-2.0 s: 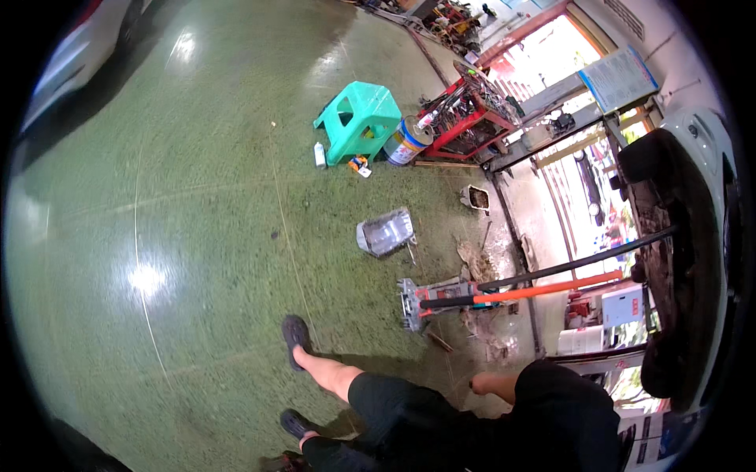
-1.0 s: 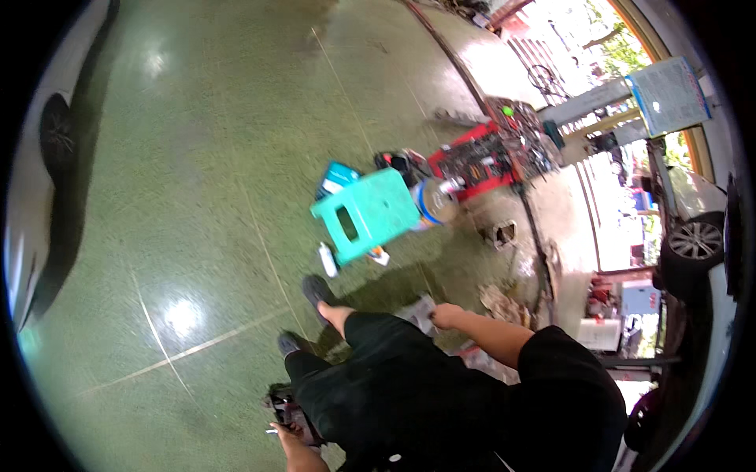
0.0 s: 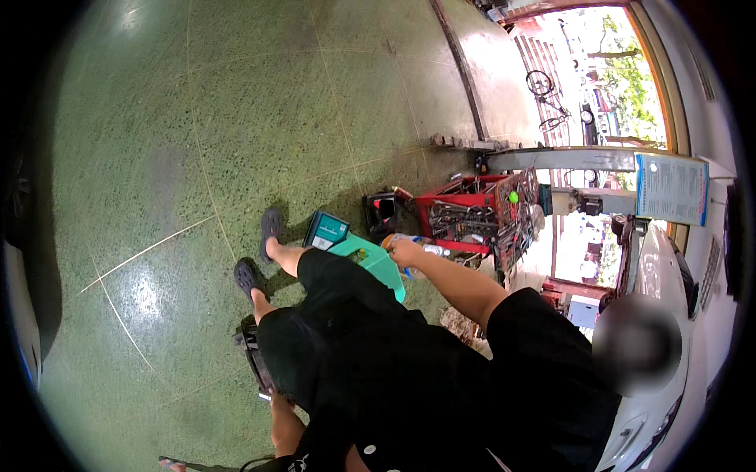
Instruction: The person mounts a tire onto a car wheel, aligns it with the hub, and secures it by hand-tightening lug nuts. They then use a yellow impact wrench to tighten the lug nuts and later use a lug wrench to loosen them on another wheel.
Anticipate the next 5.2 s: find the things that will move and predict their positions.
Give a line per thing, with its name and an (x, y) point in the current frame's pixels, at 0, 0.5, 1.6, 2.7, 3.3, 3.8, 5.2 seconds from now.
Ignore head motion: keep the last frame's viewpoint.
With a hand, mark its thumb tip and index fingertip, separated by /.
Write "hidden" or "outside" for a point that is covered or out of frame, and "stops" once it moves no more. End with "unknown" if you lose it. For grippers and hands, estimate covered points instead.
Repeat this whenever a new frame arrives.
L-shaped steel lug wrench: hidden hidden hidden hidden hidden (436, 240) (487, 128)
chrome socket: (265, 396) (156, 208) (441, 51) hidden hidden (398, 71) (499, 92)
left hand: (254, 377)/(270, 380) (164, 195)/(172, 202) (444, 56)/(435, 50) (391, 63)/(383, 63) (393, 68)/(385, 67) (401, 74)/(394, 71) (501, 96)/(498, 97)
right hand: (387, 254)/(386, 251) (392, 203)/(389, 203) (431, 170)/(430, 174) (435, 222)/(441, 227) (427, 235)/(428, 240) (432, 237)/(430, 244) (482, 116)/(473, 125)

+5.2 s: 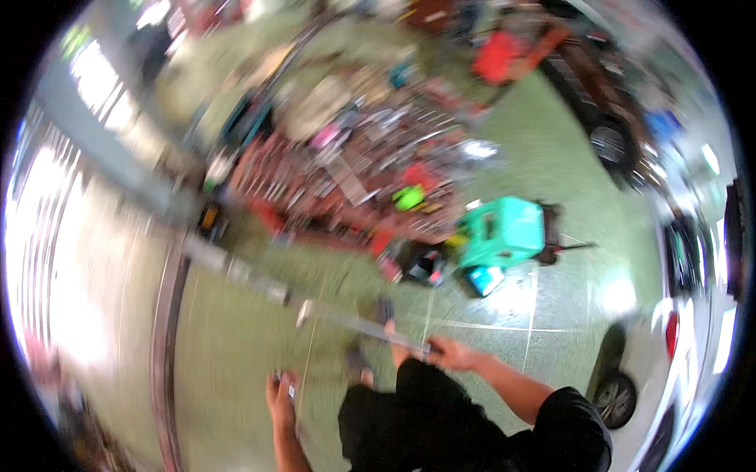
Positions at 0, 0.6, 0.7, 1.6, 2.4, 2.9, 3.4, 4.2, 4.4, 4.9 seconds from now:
L-shaped steel lug wrench: (358, 324) (551, 415) (571, 417) (655, 344) (652, 229) (650, 172) (626, 123) (585, 107) (585, 112) (557, 84)
chrome socket: (287, 386) (540, 413) (569, 412) hidden hidden (648, 156) (621, 112) (586, 107) (577, 99) (557, 83)
left hand: (285, 377)/(289, 374) (545, 418)/(538, 411) (566, 422)/(559, 415) (657, 337)/(649, 343) (652, 208)/(647, 210) (649, 151)/(646, 155) (621, 108)/(619, 112) (565, 69)/(561, 70) (545, 75)/(542, 77) (529, 63)/(529, 64)
right hand: (423, 357)/(423, 342) (556, 422)/(548, 422) (571, 424)/(562, 425) (660, 344)/(653, 348) (654, 246)/(651, 247) (654, 193)/(652, 197) (633, 135)/(634, 141) (587, 110)/(588, 113) (580, 110)/(582, 112) (559, 85)/(561, 87)

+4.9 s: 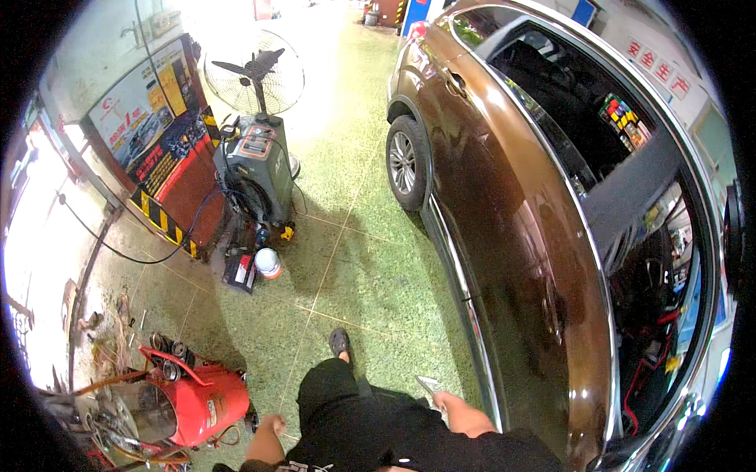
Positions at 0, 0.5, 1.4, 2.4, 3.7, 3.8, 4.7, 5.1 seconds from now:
L-shaped steel lug wrench: (429, 388) (383, 228) (384, 170) (387, 184) (391, 194) (392, 194) (386, 179) (391, 174)
chrome socket: (432, 382) (384, 215) (386, 158) (387, 169) (392, 175) (393, 176) (385, 161) (390, 157)
left hand: (280, 415)/(281, 416) (257, 245)/(257, 251) (261, 256)/(263, 259) (290, 210)/(289, 215) (390, 169)/(387, 175) (392, 171)/(388, 176) (384, 163)/(382, 169) (389, 162)/(386, 168)
right hand: (430, 399)/(431, 403) (389, 240)/(397, 246) (390, 179)/(394, 184) (396, 195)/(399, 199) (395, 210)/(399, 216) (397, 210)/(400, 215) (388, 186)/(393, 190) (394, 176)/(398, 179)

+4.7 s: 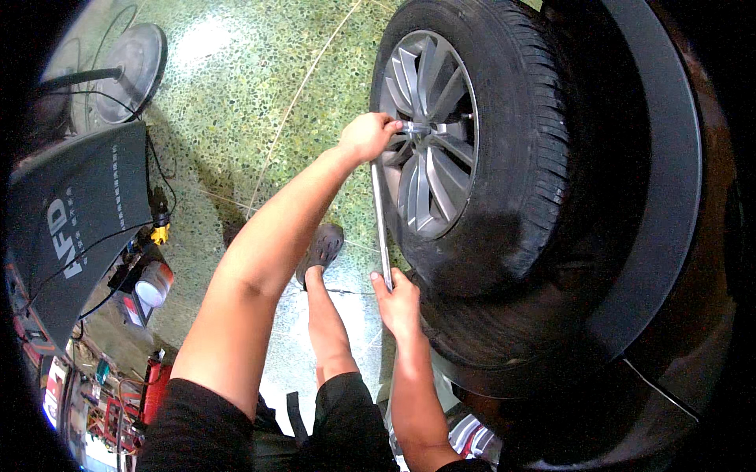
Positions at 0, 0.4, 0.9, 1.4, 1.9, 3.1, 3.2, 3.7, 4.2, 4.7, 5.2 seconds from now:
L-shaped steel lug wrench: (380, 218) (399, 229) (393, 207) (388, 159) (389, 190) (401, 209) (394, 211) (390, 200) (387, 186) (386, 176) (387, 174)
chrome socket: (408, 127) (426, 133) (431, 133) (424, 98) (423, 112) (430, 87) (432, 90) (436, 103) (428, 100) (423, 100) (425, 90)
left hand: (401, 126)/(390, 128) (416, 131)/(403, 133) (425, 131)/(411, 128) (348, 293)/(345, 288) (393, 148)/(356, 131) (428, 94)/(412, 98) (428, 93)/(412, 96) (439, 105)/(425, 96) (417, 106)/(398, 99) (396, 100)/(390, 94) (414, 93)/(409, 82)
right hand: (375, 278)/(383, 284) (396, 297)/(406, 287) (383, 251)/(387, 263) (381, 242)/(384, 248) (382, 257)/(388, 262) (390, 301)/(408, 299) (383, 299)/(400, 299) (378, 274)/(389, 274) (373, 237)/(377, 251) (377, 224)/(380, 231) (376, 225)/(384, 228)

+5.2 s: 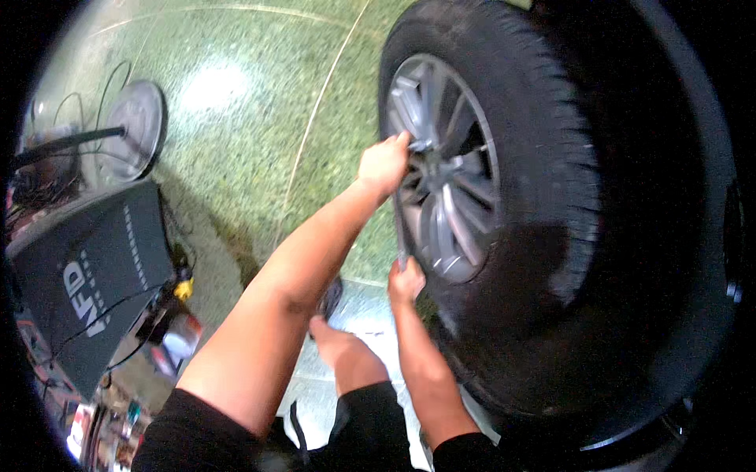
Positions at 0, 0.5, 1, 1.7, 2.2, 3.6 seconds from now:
L-shaped steel lug wrench: (399, 218) (398, 245) (400, 236) (398, 196) (392, 212) (427, 266)
chrome socket: (418, 146) (415, 158) (422, 159) (420, 162) (415, 160) (431, 178)
left hand: (409, 154)/(404, 145) (401, 160)/(391, 163) (418, 155)/(407, 161) (412, 214)/(392, 210) (409, 266)/(396, 263) (430, 176)/(420, 177)
right hand: (397, 259)/(403, 260) (402, 296)/(412, 307) (396, 299)/(407, 294) (402, 278)/(408, 280) (397, 263)/(399, 269) (434, 322)/(443, 321)

